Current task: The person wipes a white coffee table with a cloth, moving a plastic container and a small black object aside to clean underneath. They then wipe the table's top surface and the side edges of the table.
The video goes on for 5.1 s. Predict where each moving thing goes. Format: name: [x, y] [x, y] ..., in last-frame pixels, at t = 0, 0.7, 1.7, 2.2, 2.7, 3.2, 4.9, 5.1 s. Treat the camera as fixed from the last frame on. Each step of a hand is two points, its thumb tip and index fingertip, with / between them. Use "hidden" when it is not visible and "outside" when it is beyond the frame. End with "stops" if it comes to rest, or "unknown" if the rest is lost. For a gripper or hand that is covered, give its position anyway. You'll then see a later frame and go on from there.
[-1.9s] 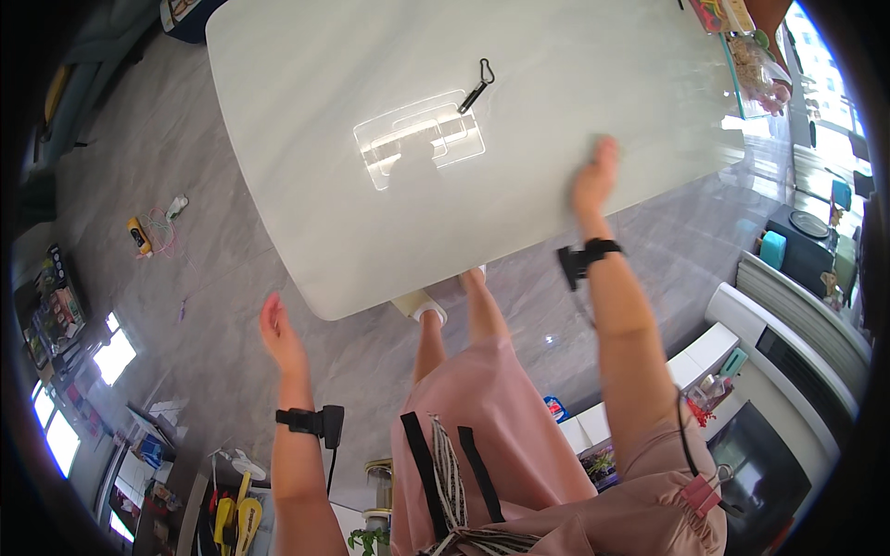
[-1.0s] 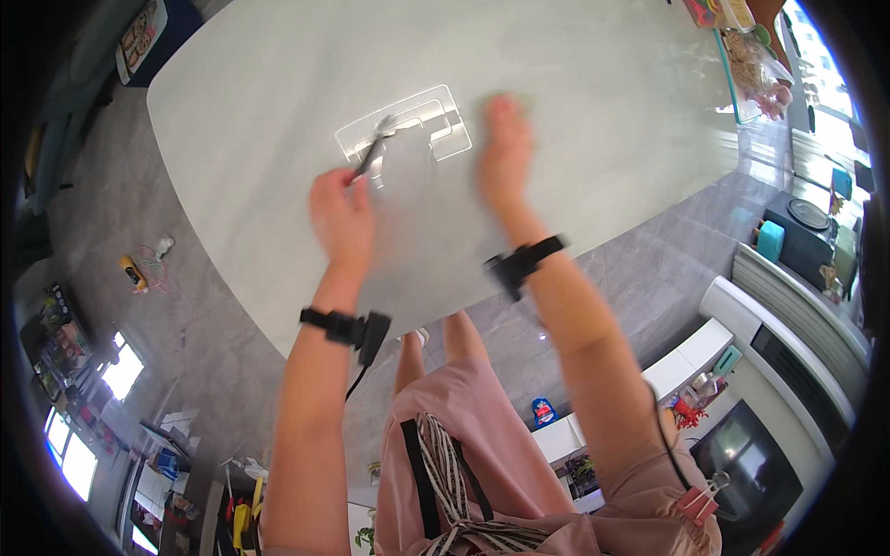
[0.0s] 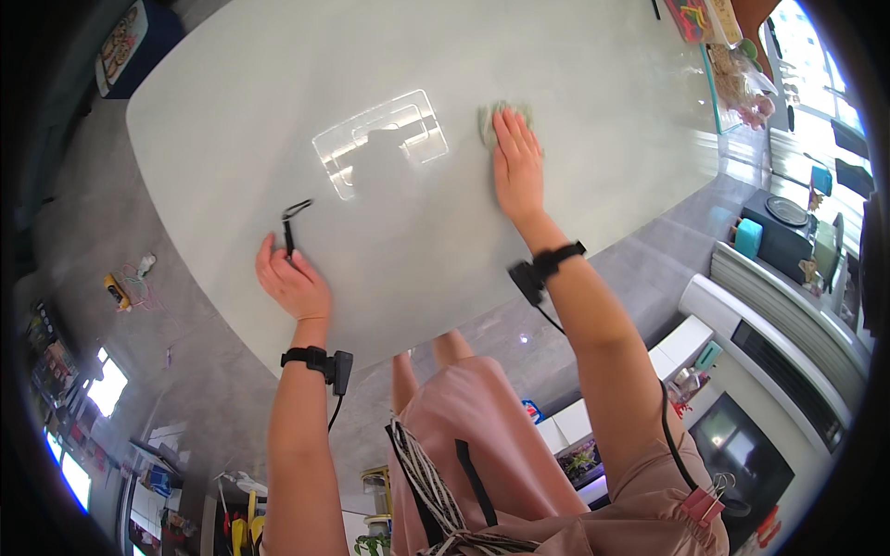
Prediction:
light green cloth: [503, 125] [476, 172] [404, 204] [413, 240] [307, 176] [551, 86] [568, 120] [374, 91]
right hand: [490, 171]/[480, 142] [466, 210]/[459, 182] [418, 219]/[406, 189] [430, 247]/[415, 214] [316, 211]/[293, 184] [533, 112]/[548, 80] [516, 138]/[535, 107] [363, 138]/[359, 92]

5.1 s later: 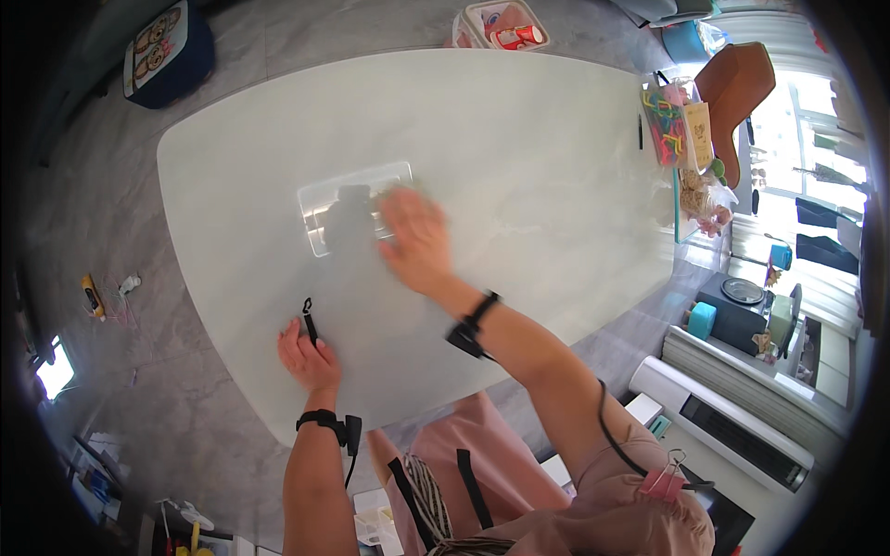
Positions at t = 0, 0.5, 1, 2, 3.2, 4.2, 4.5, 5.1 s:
light green cloth: [399, 203] [592, 171] [431, 182] [592, 188] [564, 232] [665, 255] [649, 285] [649, 284]
small black flashlight with loop: [310, 322] [308, 324] [359, 274] [444, 214] [464, 201] stops
left hand: [316, 340]/[309, 337] [310, 343]/[303, 338] [352, 294]/[340, 288] [436, 238]/[427, 235] [424, 229]/[406, 220] [410, 223]/[389, 210] [401, 223]/[380, 205] [402, 223]/[376, 206]
right hand: [382, 243]/[386, 201] [573, 179]/[592, 163] [427, 218]/[427, 178] [569, 196]/[588, 180] [543, 247]/[562, 222] [655, 258]/[664, 246] [644, 289]/[652, 283] [643, 288]/[650, 280]

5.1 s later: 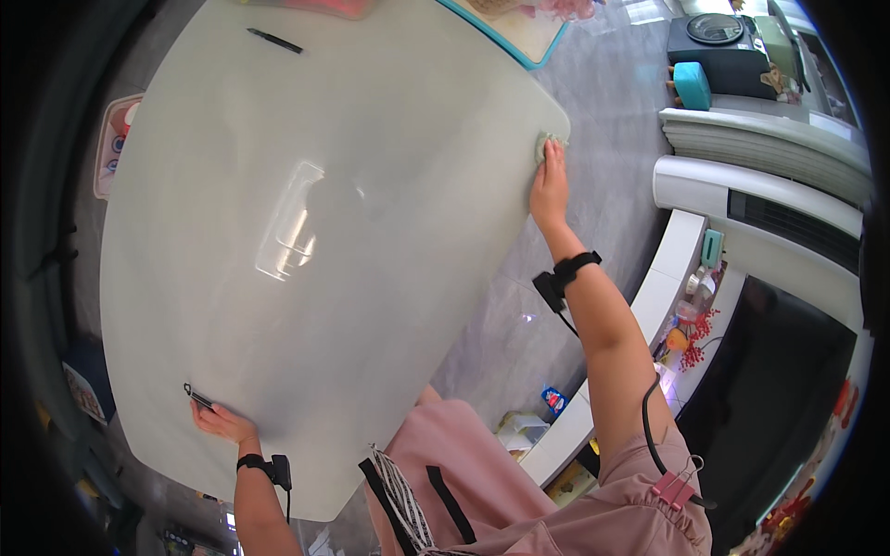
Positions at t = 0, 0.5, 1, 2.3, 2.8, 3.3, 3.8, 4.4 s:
light green cloth: [548, 149] [519, 217] [513, 213] [311, 358] [374, 312] [340, 476] [349, 415] [420, 314]
small black flashlight with loop: [197, 398] [198, 395] [197, 388] [222, 380] stops
left hand: [211, 404]/[198, 401] [213, 398]/[202, 396] [209, 381]/[199, 380] [377, 498]/[381, 496] [382, 491]/[387, 490] [392, 491]/[398, 488] [393, 484]/[400, 482] [395, 469]/[401, 467]
right hand: [543, 163]/[547, 141] [512, 235]/[520, 210] [501, 239]/[512, 213] [311, 374]/[299, 352] [365, 330]/[355, 308] [359, 485]/[335, 485] [360, 430]/[336, 420] [416, 337]/[403, 315]

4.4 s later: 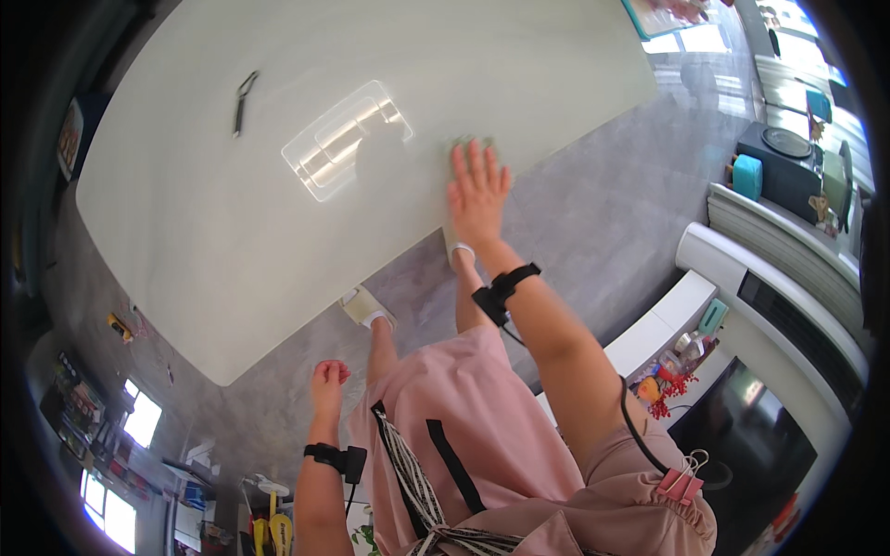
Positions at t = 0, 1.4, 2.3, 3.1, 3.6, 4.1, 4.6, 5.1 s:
light green cloth: [473, 157] [376, 316] [375, 325] [370, 322] [399, 254] [450, 141] [280, 297] [395, 160]
left hand: [332, 362]/[339, 364] [327, 346]/[338, 342] [345, 360]/[345, 349] [357, 321]/[350, 311] [402, 261]/[373, 242] [419, 302]/[416, 294] [336, 381]/[338, 375] [334, 360]/[337, 354]
right hand: [454, 184]/[458, 148] [395, 291]/[365, 293] [398, 283]/[365, 302] [399, 334]/[383, 309] [434, 271]/[434, 261] [433, 165]/[454, 120] [289, 327]/[262, 309] [384, 186]/[382, 150]

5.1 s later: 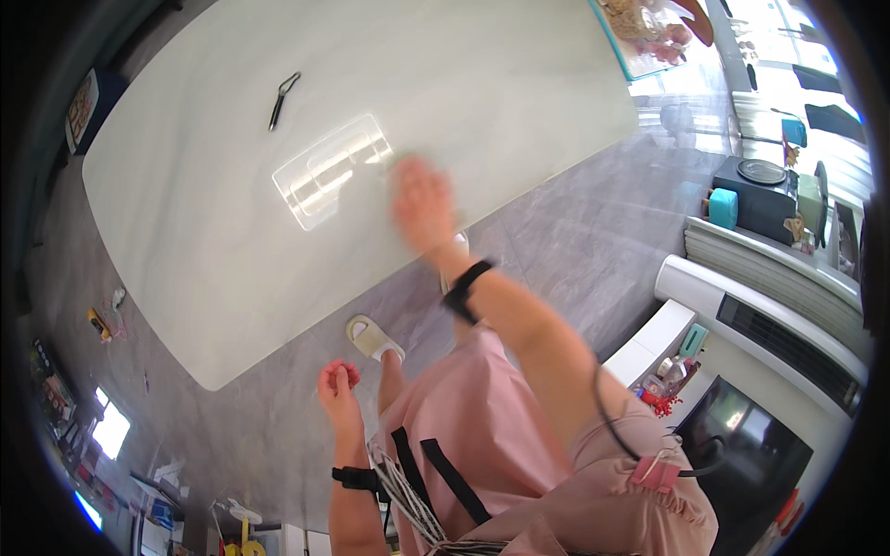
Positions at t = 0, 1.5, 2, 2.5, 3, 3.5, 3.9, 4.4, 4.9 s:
light green cloth: [412, 178] [608, 149] [411, 274] [591, 166] [587, 106] [569, 15] [580, 31] [555, 31] [584, 71]
small black flashlight with loop: [280, 103] [246, 132] [262, 115] [339, 74] [494, 65] [500, 89] [504, 108] stops
left hand: [338, 369]/[340, 363] [240, 147]/[214, 148] [252, 134]/[226, 135] [324, 98]/[313, 94] [479, 81]/[474, 71] [487, 107]/[486, 95] [484, 126]/[483, 110] [487, 65]/[481, 60] outside
right hand: [399, 201]/[401, 167] [619, 138]/[615, 146] [419, 253]/[435, 264] [598, 151]/[598, 159] [572, 95]/[595, 88] [553, 17]/outside [559, 33]/[570, 13] [541, 37]/[548, 16] [569, 77]/[579, 53]

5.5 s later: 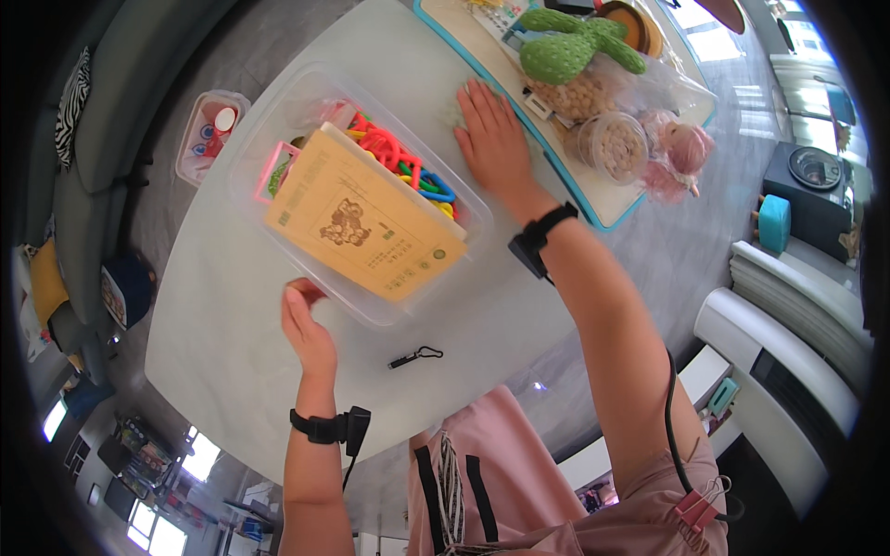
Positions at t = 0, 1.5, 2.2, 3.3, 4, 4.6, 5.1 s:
light green cloth: [480, 111] [454, 82] [412, 46] [516, 261] [282, 143] [288, 120] [243, 250]
clear plastic container with toys and yellow booklet: [360, 199] [367, 204] [368, 206] [376, 192] [398, 179] stops
left hand: [297, 284]/[311, 280] [321, 258]/[297, 248] [332, 260]/[296, 244] [321, 247]/[293, 226] [243, 312]/[221, 301] stops
right hand: [459, 132]/[464, 93] [443, 104]/[445, 62] [397, 69]/[389, 33] [493, 270]/[508, 238] [266, 159]/[276, 120] [276, 134]/[281, 96] [247, 266]/[224, 246]

